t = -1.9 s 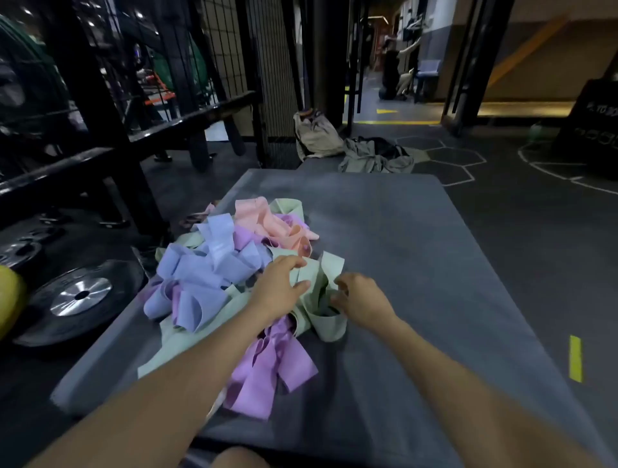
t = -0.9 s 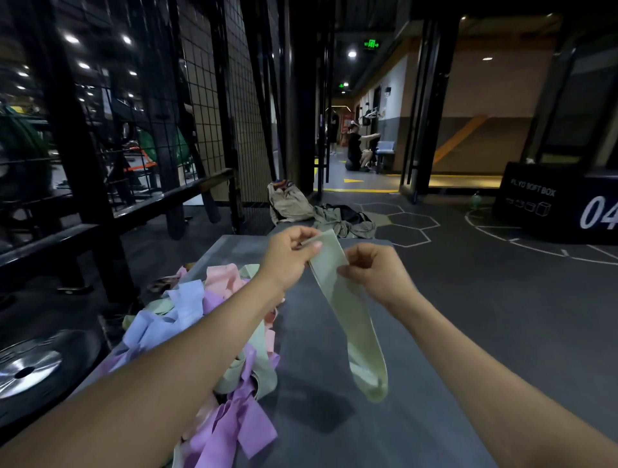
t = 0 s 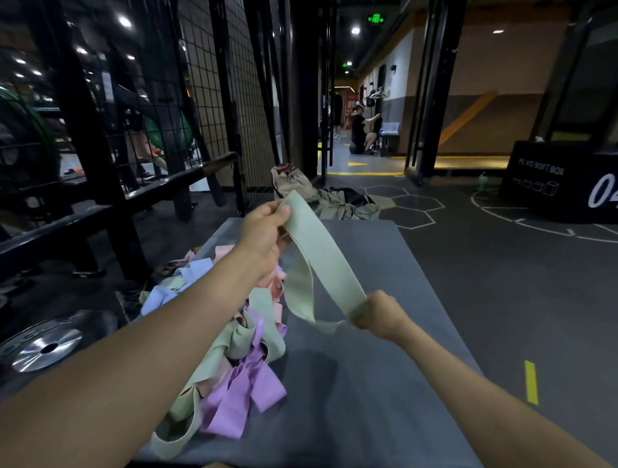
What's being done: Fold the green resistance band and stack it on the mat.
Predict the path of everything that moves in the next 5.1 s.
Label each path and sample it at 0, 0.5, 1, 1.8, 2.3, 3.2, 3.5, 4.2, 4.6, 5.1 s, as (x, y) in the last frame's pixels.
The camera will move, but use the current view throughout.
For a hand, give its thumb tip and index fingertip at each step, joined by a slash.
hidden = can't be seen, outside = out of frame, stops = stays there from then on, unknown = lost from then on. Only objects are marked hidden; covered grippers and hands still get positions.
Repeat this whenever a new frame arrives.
green resistance band: (323, 265) (313, 289) (320, 304) (338, 284) (393, 281) (369, 289) (370, 292) (366, 294) (352, 297) (352, 297)
left hand: (289, 209)/(292, 203) (249, 262)/(253, 253) (249, 273)/(255, 264) (340, 251)/(340, 238) (358, 326)/(358, 317) (310, 284)/(308, 286) (312, 291)/(309, 291) (310, 297)/(315, 295) (272, 303)/(277, 293) (238, 315)/(247, 310)
right hand: (356, 321)/(360, 323) (366, 302)/(362, 297) (384, 312)/(376, 304) (360, 241)/(356, 257) (436, 234)/(431, 243) (422, 288)/(423, 292) (423, 293)/(428, 295) (420, 298)/(419, 296) (322, 308)/(325, 301) (278, 327)/(278, 328)

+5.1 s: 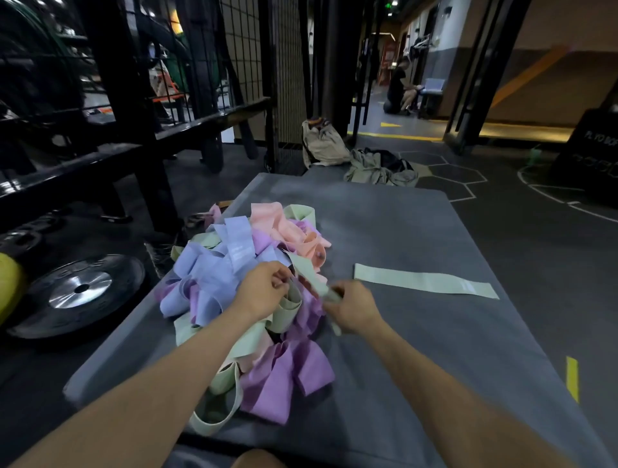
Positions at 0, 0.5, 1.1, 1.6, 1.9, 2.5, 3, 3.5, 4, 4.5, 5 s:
green resistance band: (315, 282) (360, 232) (408, 257) (411, 277) (429, 285) (423, 280) (420, 282) (421, 282) (420, 281) (430, 281) (430, 281)
left hand: (281, 285)/(291, 280) (343, 256)/(340, 234) (343, 260)/(340, 253) (340, 254)/(337, 252) (353, 259)/(351, 256) (360, 257)/(357, 258) (358, 264)/(353, 265) (382, 285)/(377, 258) (378, 281)/(378, 259) (336, 292)/(339, 276) (253, 327)/(254, 304)
right hand: (326, 303)/(326, 305) (374, 243)/(378, 251) (472, 269)/(475, 278) (498, 316)/(486, 310) (508, 298)/(508, 292) (496, 285)/(500, 284) (494, 286)/(496, 288) (439, 287)/(444, 268) (434, 287)/(436, 268) (378, 298)/(381, 278) (289, 330)/(291, 306)

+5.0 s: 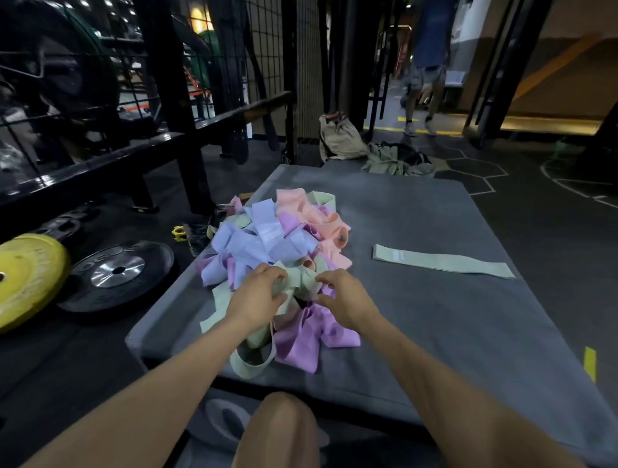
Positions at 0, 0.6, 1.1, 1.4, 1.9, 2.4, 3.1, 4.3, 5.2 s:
green resistance band: (290, 285) (280, 291) (317, 252) (352, 252) (353, 294) (368, 268) (439, 234) (424, 269) (424, 274)
left hand: (284, 294)/(285, 275) (281, 265)/(282, 268) (301, 236)/(304, 230) (287, 252)/(286, 250) (318, 231)/(334, 217) (374, 197)/(379, 187) (426, 265)/(421, 260) (387, 239)/(383, 238) (402, 269)/(400, 248)
right hand: (316, 296)/(318, 277) (299, 285)/(301, 274) (335, 212)/(321, 218) (397, 203)/(383, 210) (394, 264)/(388, 259) (380, 218)/(382, 219) (510, 180)/(501, 197) (514, 261)/(514, 264) (447, 271)/(449, 248)

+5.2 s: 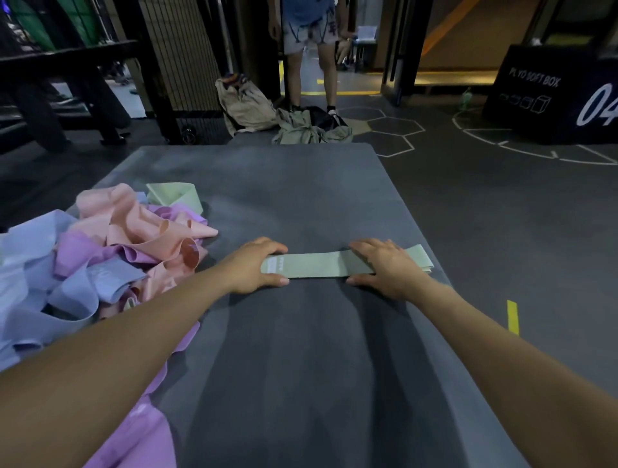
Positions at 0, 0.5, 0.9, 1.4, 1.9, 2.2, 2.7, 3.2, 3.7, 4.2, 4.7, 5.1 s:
green resistance band: (338, 263) (336, 263) (328, 268) (346, 286) stops
green resistance band: (63, 375) (63, 375) (63, 375) (63, 375) (52, 380) (13, 364) outside (155, 385) (139, 377) (151, 334) (225, 386) (291, 349)
left hand: (287, 281)/(286, 249) (285, 274)/(285, 243) (235, 279)/(239, 252) (32, 364)/(54, 331) outside outside/(14, 341) (5, 321)/(2, 287) (93, 304)/(86, 329) (163, 300)/(165, 298) (158, 298)/(165, 308) (270, 315)/(275, 313) (314, 331)/(298, 328)
right hand: (345, 275)/(348, 239) (346, 272)/(348, 239) (287, 283)/(292, 249) (117, 362)/(132, 316) (119, 377)/(101, 355) (51, 330)/(46, 314) (33, 260)/(2, 255) (151, 257)/(157, 250) (186, 287)/(191, 281) (226, 312)/(216, 313) (287, 288)/(265, 293) (365, 245)/(380, 252)

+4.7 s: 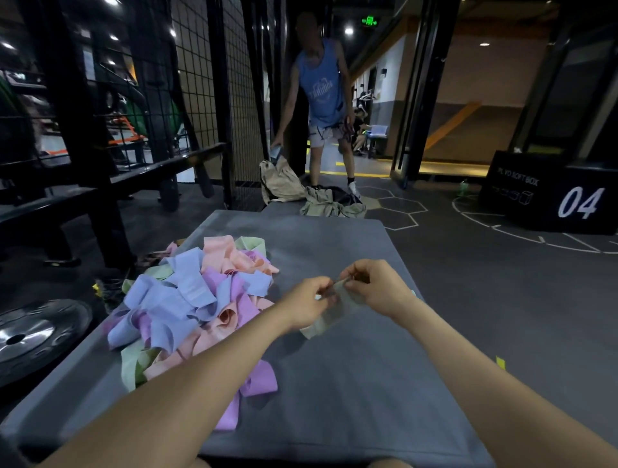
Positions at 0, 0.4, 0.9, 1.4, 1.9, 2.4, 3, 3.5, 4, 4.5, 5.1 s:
green resistance band: (328, 311) (349, 300) (365, 308) (358, 294) (354, 298) (356, 299) (354, 299) (357, 297) (367, 295) stops
green resistance band: (137, 364) (137, 364) (137, 364) (137, 364) (137, 364) (137, 364) (137, 364) (137, 364) (137, 364) (137, 364) (52, 454)
left hand: (337, 297)/(339, 297) (355, 308)/(349, 304) (313, 317)/(307, 315) (307, 279)/(302, 275) (309, 284)/(301, 279) (309, 286)/(305, 279) (311, 303)/(311, 285) (309, 298)/(308, 277) (263, 307)/(263, 289) (158, 352)/(158, 333) (143, 374)/(142, 367)
right hand: (348, 282)/(341, 282) (379, 269)/(385, 269) (428, 300)/(430, 301) (422, 290)/(421, 289) (414, 289)/(414, 291) (415, 291)/(418, 290) (355, 302)/(357, 286) (347, 298)/(346, 281) (293, 307)/(290, 292) (209, 347)/(208, 330) (190, 366)/(193, 372)

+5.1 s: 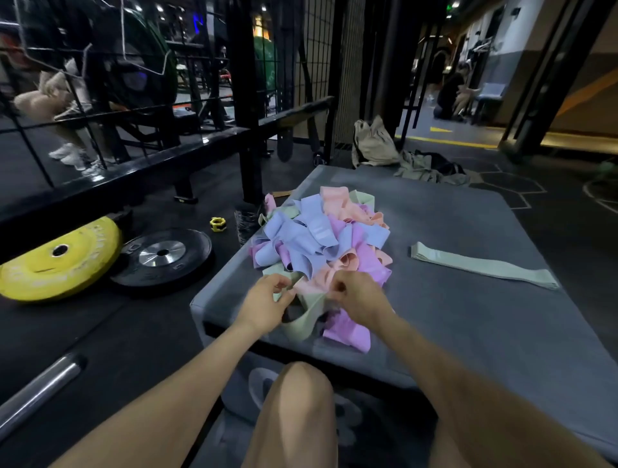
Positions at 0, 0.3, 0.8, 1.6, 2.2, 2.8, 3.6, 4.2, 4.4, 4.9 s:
green resistance band: (304, 316) (323, 264) (361, 254) (476, 256) (482, 262) (476, 264) (477, 265) (485, 261) stops
left hand: (292, 290)/(289, 285) (302, 265)/(301, 263) (362, 248)/(354, 230) (450, 273)/(439, 267) (423, 243)/(419, 236) (420, 245)/(420, 239) (428, 266)/(427, 243) (416, 245)/(418, 232) (391, 229)/(395, 221) (305, 210)/(306, 204)
right hand: (332, 292)/(335, 297) (363, 228)/(367, 235) (414, 192)/(420, 200) (569, 218)/(566, 219) (576, 258)/(575, 261) (553, 265)/(555, 266) (472, 273)/(475, 251) (451, 257)/(453, 239) (414, 241)/(415, 226) (336, 219)/(336, 210)

